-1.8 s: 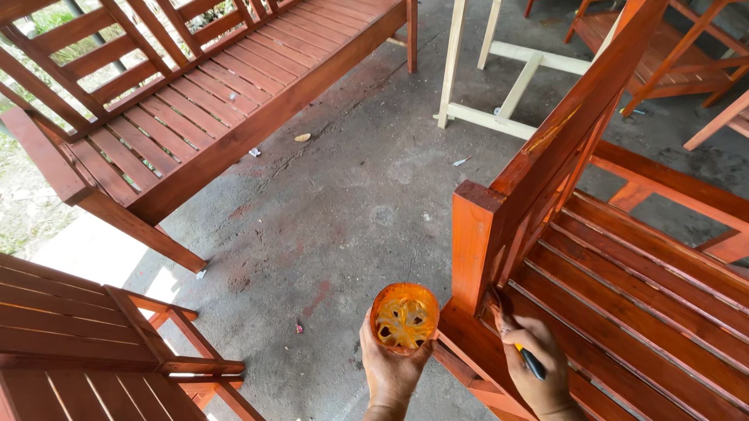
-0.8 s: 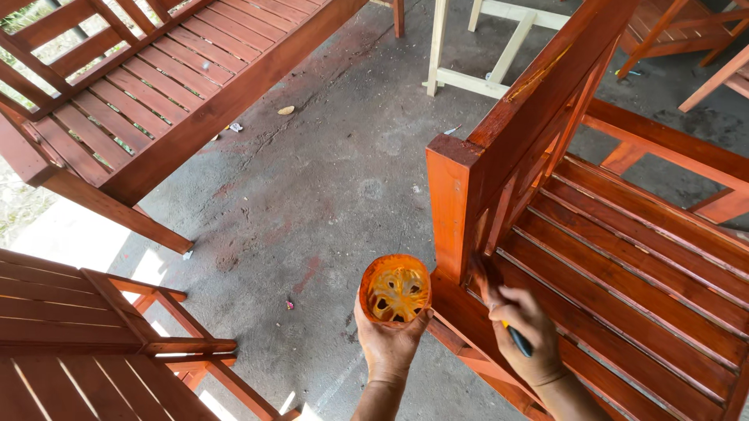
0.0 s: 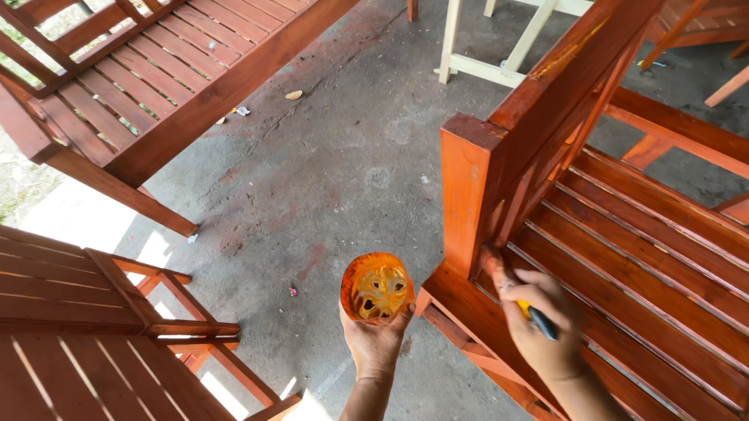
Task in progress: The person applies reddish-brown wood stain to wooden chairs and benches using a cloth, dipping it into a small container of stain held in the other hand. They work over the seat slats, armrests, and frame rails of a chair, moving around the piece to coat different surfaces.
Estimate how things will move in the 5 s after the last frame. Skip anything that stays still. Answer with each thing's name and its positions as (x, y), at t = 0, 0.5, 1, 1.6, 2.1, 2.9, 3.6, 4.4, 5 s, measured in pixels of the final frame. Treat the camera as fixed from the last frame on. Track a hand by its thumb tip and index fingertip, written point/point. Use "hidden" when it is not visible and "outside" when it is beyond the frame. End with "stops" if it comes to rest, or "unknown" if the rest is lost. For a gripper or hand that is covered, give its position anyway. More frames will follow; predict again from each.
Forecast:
orange plastic stain container: (377, 289) (367, 292) (376, 289) (379, 282) (356, 256) (354, 221) (362, 250) (424, 271) (392, 247)
cloth-wrapped brush with yellow and black handle: (513, 291) (505, 289) (499, 292) (490, 288) (510, 267) (578, 279) (579, 253) (413, 318) (568, 285)
left hand: (411, 302)/(362, 283) (402, 303)/(354, 286) (410, 299)/(365, 280) (414, 292)/(365, 278) (392, 267)/(342, 251) (397, 244)/(337, 210) (405, 283)/(354, 231) (455, 328)/(402, 236) (412, 290)/(358, 207)
right hand: (504, 293)/(511, 296) (493, 291)/(500, 294) (495, 296)/(495, 294) (490, 292)/(484, 289) (501, 273)/(504, 270) (579, 283)/(585, 286) (574, 249)/(590, 252) (416, 317)/(396, 324) (568, 298)/(584, 296)

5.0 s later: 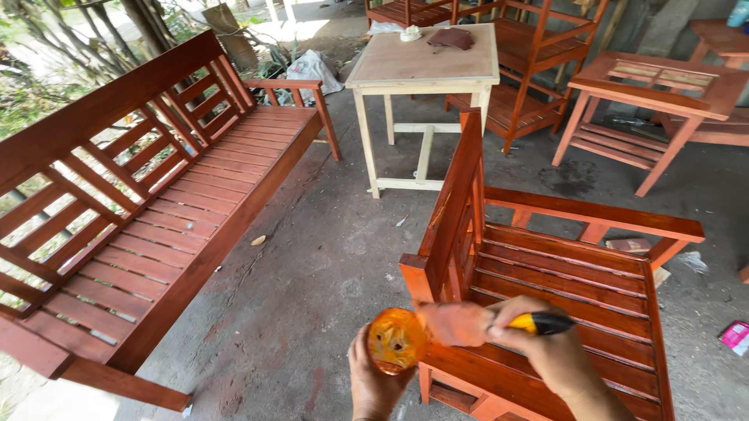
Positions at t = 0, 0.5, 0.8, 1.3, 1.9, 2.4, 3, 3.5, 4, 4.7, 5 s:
orange plastic stain container: (396, 340) (383, 332) (374, 329) (366, 333) (372, 346) (366, 372) (430, 369) (521, 398) outside outside outside
cloth-wrapped brush with yellow and black handle: (494, 324) (520, 312) (500, 320) (486, 305) (519, 278) (456, 363) outside outside outside outside outside
left hand: (419, 366)/(365, 321) (413, 342)/(372, 325) (403, 335)/(365, 327) (394, 338)/(355, 332) (403, 351)/(359, 345) (399, 380)/(356, 368) (467, 386)/(419, 360) outside/(503, 385) outside/(567, 402) outside outside
right hand: (497, 331)/(503, 327) (525, 304)/(529, 305) (507, 308)/(506, 310) (493, 296)/(489, 297) (536, 277)/(528, 277) (450, 352)/(455, 350) (587, 411)/(595, 410) outside outside outside outside

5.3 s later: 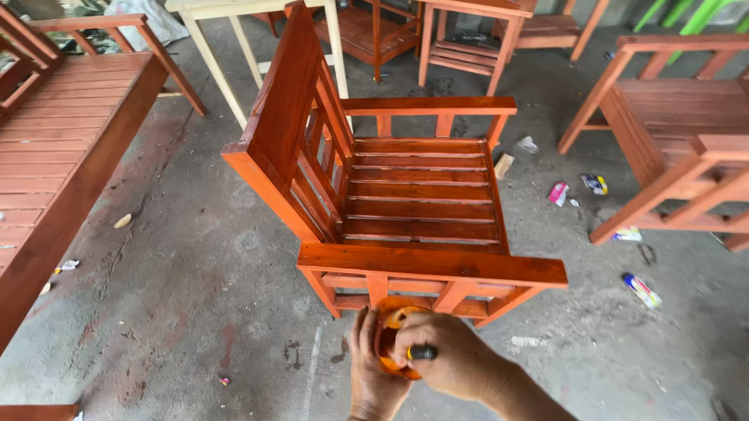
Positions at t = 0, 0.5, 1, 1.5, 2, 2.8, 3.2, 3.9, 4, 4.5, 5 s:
orange plastic stain container: (403, 334) (403, 361) (367, 359) (338, 320) (308, 314) (301, 315) (308, 314) (298, 318) stops
cloth-wrapped brush with yellow and black handle: (405, 351) (401, 377) (369, 375) (386, 332) (395, 304) (386, 324) (396, 302) (359, 301) (350, 289) (364, 305) (368, 295)
left hand: (417, 356)/(370, 308) (418, 382)/(374, 348) (378, 367)/(341, 347) (361, 329)/(335, 301) (328, 315)/(296, 312) (320, 316)/(287, 319) (326, 313)/(299, 299) (316, 316)/(283, 316) (314, 316)/(280, 320) stops
right hand: (412, 360)/(407, 364) (407, 391)/(408, 388) (369, 379)/(366, 377) (389, 341)/(383, 339) (397, 324)/(394, 319) (390, 337)/(386, 333) (401, 309)/(395, 311) (376, 317)/(365, 317) (364, 303)/(355, 307) (365, 324)/(363, 322) (372, 312)/(372, 309)

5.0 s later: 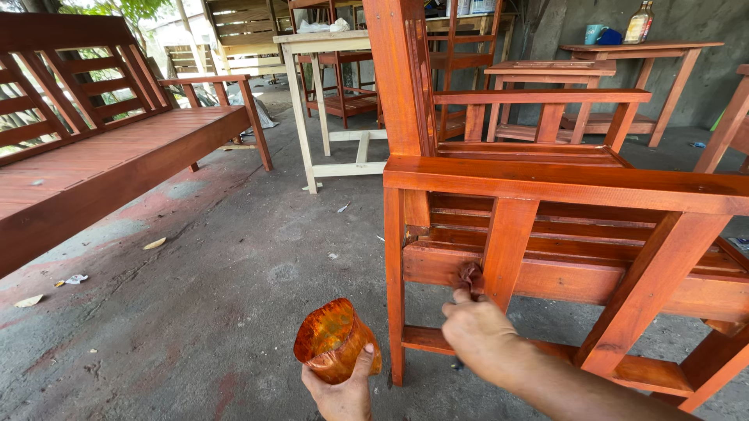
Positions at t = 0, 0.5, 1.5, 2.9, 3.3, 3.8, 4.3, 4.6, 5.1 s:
orange plastic stain container: (336, 341) (327, 343) (320, 353) (338, 346) (341, 345) (351, 342) (368, 355) (354, 358) (361, 358)
cloth-wrapped brush with yellow and black handle: (465, 306) (397, 272) (400, 368) (450, 341) (442, 352) (495, 413) (440, 379) (426, 377) (435, 396)
left hand: (366, 346)/(314, 346) (358, 345)/(302, 348) (355, 360)/(296, 359) (374, 355)/(315, 351) (375, 353)/(313, 350) (388, 350)/(325, 348) (399, 373)/(332, 352) (388, 373)/(326, 354) (395, 373)/(342, 352)
right hand: (473, 336)/(472, 332) (432, 290)/(401, 296) (402, 394)/(395, 389) (446, 344)/(443, 340) (436, 348)/(438, 344) (493, 399)/(498, 399) (439, 365)/(443, 360) (420, 364)/(423, 359) (440, 373)/(439, 374)

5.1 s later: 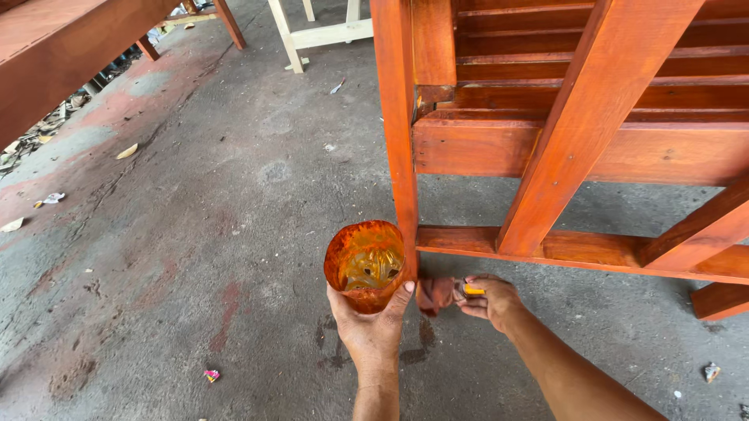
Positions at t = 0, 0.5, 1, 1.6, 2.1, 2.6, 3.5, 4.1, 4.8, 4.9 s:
orange plastic stain container: (367, 265) (366, 268) (407, 252) (435, 236) (436, 231) (520, 224) (532, 225) (541, 220) (531, 229) (538, 230)
cloth-wrapped brush with yellow and black handle: (458, 291) (448, 279) (601, 313) (649, 246) (618, 257) (722, 278) outside outside outside outside
left hand: (411, 281)/(343, 260) (409, 284)/(341, 263) (455, 268)/(387, 247) (491, 255)/(406, 230) (493, 252)/(403, 225) (575, 256)/(467, 216) (585, 256)/(481, 220) (600, 253)/(489, 211) (590, 259)/(486, 217) (594, 268)/(494, 224)
right hand: (463, 268)/(461, 269) (448, 268)/(446, 263) (612, 311)/(621, 309) (633, 241)/(631, 233) (606, 245)/(603, 232) (717, 290)/(702, 279) outside/(743, 288) outside outside outside

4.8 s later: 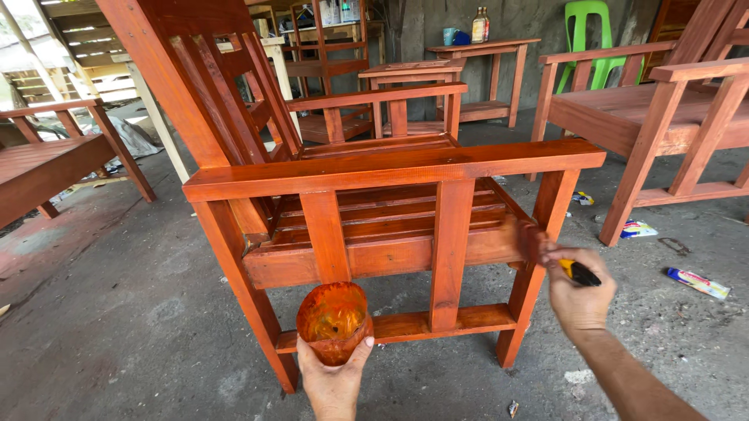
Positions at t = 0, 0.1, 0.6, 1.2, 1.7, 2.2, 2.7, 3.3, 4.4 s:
orange plastic stain container: (335, 322) (339, 322) (372, 317) (363, 318) (357, 317) (348, 327) (326, 333) (310, 327) (223, 340)
cloth-wrapped brush with yellow and black handle: (552, 255) (562, 259) (544, 270) (519, 283) (543, 274) (493, 316) (502, 313) (489, 329) (302, 375)
left hand: (370, 335)/(308, 319) (375, 342)/(313, 323) (407, 336)/(352, 310) (398, 335)/(346, 311) (393, 335)/(338, 311) (382, 345)/(329, 322) (362, 350)/(311, 328) (347, 341)/(293, 324) (264, 344)/(202, 345)
right hand: (544, 250)/(550, 248) (550, 255)/(555, 254) (539, 267)/(539, 265) (512, 285)/(511, 282) (539, 294)/(538, 286) (478, 310)/(486, 308) (493, 311)/(492, 307) (470, 332)/(469, 327) (322, 396)/(316, 409)

